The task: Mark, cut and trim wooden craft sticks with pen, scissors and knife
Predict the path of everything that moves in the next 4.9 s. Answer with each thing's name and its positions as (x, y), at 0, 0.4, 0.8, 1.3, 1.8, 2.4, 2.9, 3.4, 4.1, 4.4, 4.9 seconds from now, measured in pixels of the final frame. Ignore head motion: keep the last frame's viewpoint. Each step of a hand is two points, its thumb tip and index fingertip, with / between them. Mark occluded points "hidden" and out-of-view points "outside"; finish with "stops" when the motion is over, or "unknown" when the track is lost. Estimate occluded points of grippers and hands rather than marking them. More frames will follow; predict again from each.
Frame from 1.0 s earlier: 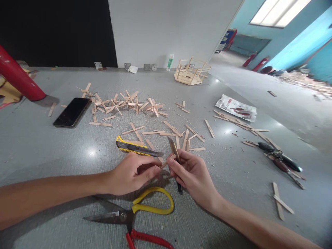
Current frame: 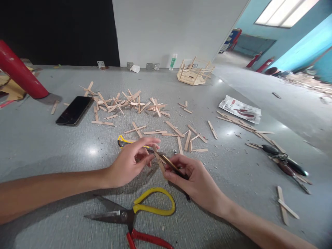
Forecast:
slim metal craft knife: (170, 164) (175, 161) (171, 157) (164, 161) (162, 161) (162, 164) (162, 166) (177, 160) (177, 166) (179, 166) (183, 164)
wooden craft stick: (160, 165) (165, 170) (158, 151) (158, 151) (158, 152) (159, 158) (159, 158) (166, 166) (166, 174) (163, 170) (166, 171)
black pen: (187, 195) (178, 205) stops
left hand: (155, 156)/(160, 147) (152, 159)/(158, 159) (159, 159)/(153, 172) (158, 157)/(147, 176) (155, 158)/(143, 172) (152, 163)/(143, 174) (151, 164)/(143, 176) (150, 167)/(164, 165) (159, 173)/(164, 176) (151, 162)/(154, 171) (155, 168)/(162, 163)
right hand: (162, 173)/(164, 172) (168, 172)/(171, 171) (180, 166)/(172, 153) (187, 174)/(169, 154) (190, 176)/(171, 154) (189, 183)/(168, 161) (189, 188)/(166, 163) (172, 166)/(170, 171) (164, 173)/(171, 184) (167, 170)/(173, 182) (170, 169)/(174, 181)

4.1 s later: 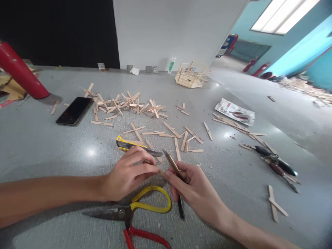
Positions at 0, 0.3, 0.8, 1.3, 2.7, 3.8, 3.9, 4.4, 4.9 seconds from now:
slim metal craft knife: (173, 165) (175, 164) (179, 163) (168, 165) (158, 169) (158, 160) (157, 160) (161, 160) (160, 160)
wooden craft stick: (162, 172) (159, 168) (163, 169) (159, 172) (156, 170) (153, 157) (153, 154) (157, 150) (158, 150)
left hand: (155, 171)/(160, 174) (148, 161)/(151, 169) (153, 166)/(159, 162) (154, 159)/(146, 171) (151, 161)/(139, 171) (157, 166)/(150, 158) (157, 161)/(149, 154) (151, 156)/(145, 166) (148, 157)/(146, 164)
right hand: (161, 171)/(168, 182) (164, 168)/(169, 180) (167, 167)/(170, 180) (177, 168)/(170, 171) (187, 182)/(163, 167) (168, 169)/(157, 156) (167, 168)/(156, 156) (162, 166)/(154, 155) (161, 166)/(153, 158)

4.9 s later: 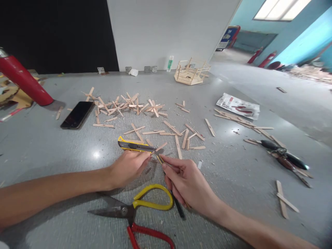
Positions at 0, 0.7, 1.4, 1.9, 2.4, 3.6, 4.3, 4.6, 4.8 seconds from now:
left hand: (149, 157)/(147, 164) (148, 156)/(145, 165) (150, 154)/(151, 154) (144, 163)/(156, 150) (144, 170)/(156, 159) (148, 168)/(132, 178) (148, 155)/(125, 187) (151, 177)/(125, 191) (145, 182)/(138, 189)

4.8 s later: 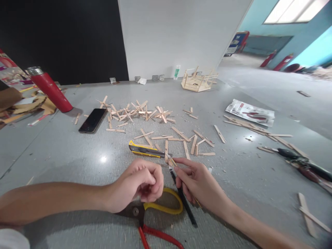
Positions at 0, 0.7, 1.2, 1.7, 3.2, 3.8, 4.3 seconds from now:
slim metal craft knife: (172, 162) (178, 155) (177, 148) (195, 159) (204, 178) (202, 175) (175, 170)
wooden craft stick: (167, 151) (161, 167) stops
wooden craft stick: (158, 147) (160, 152) (162, 156) (167, 158) (178, 187) (182, 178) (168, 160)
yellow utility knife: (147, 151) (144, 143) (146, 145) (149, 149) stops
left hand: (157, 183)/(151, 189) (158, 156)/(147, 166) (151, 149)/(155, 155) (146, 166)/(158, 139) (168, 184)/(176, 188) (173, 172)/(170, 191) (159, 158)/(153, 167)
right hand: (171, 166)/(168, 161) (176, 157)/(168, 148) (170, 156)/(173, 160) (177, 164)/(181, 170) (184, 177)/(180, 187) (189, 173)/(182, 171) (177, 173)/(168, 166)

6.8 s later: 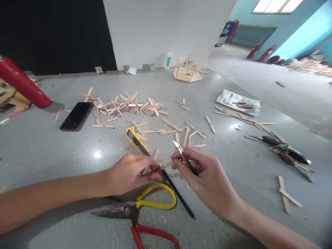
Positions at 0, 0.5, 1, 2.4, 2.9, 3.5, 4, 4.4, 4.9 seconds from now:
slim metal craft knife: (185, 158) (175, 161) (178, 150) (160, 162) (159, 161) (161, 160) (162, 161) (180, 160) (176, 164)
wooden craft stick: (165, 165) (159, 162) (160, 158) (157, 157) (157, 157) (157, 156) (159, 155) (162, 166) (164, 155)
left hand: (160, 173)/(156, 174) (165, 159)/(153, 160) (152, 159)/(146, 170) (152, 158)/(141, 168) (151, 160)/(142, 168) (150, 162)/(141, 170) (152, 158)/(144, 167) (162, 168)/(161, 179) (160, 162)/(157, 174)
right hand: (172, 161)/(172, 166) (160, 165)/(162, 167) (172, 154)/(170, 154) (179, 166)/(165, 158) (177, 166)/(165, 157) (179, 165)/(166, 156) (184, 164)/(169, 157) (164, 161)/(166, 173) (165, 165)/(166, 174)

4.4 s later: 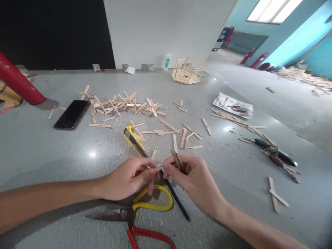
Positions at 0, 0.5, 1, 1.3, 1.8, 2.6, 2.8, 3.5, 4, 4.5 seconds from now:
slim metal craft knife: (178, 161) (174, 166) (161, 160) (163, 161) (163, 160) (159, 160) (158, 161) (163, 154) (182, 149) (182, 148)
wooden craft stick: (160, 167) (162, 157) (155, 151) (156, 151) (156, 153) (155, 156) (155, 154) (160, 151) (165, 142) (169, 151)
left hand: (160, 169)/(159, 180) (159, 164)/(154, 175) (154, 159)/(149, 169) (153, 160)/(148, 170) (148, 159)/(141, 173) (148, 161)/(138, 171) (149, 160)/(138, 169) (155, 155)/(142, 164) (164, 147)/(156, 160) (165, 153)/(156, 166)
right hand: (162, 162)/(164, 175) (163, 167)/(164, 176) (171, 165)/(165, 161) (174, 168)/(167, 158) (182, 166)/(169, 157) (178, 165)/(166, 158) (174, 165)/(166, 157) (181, 164)/(167, 159) (177, 156)/(185, 160) (172, 151)/(174, 161)

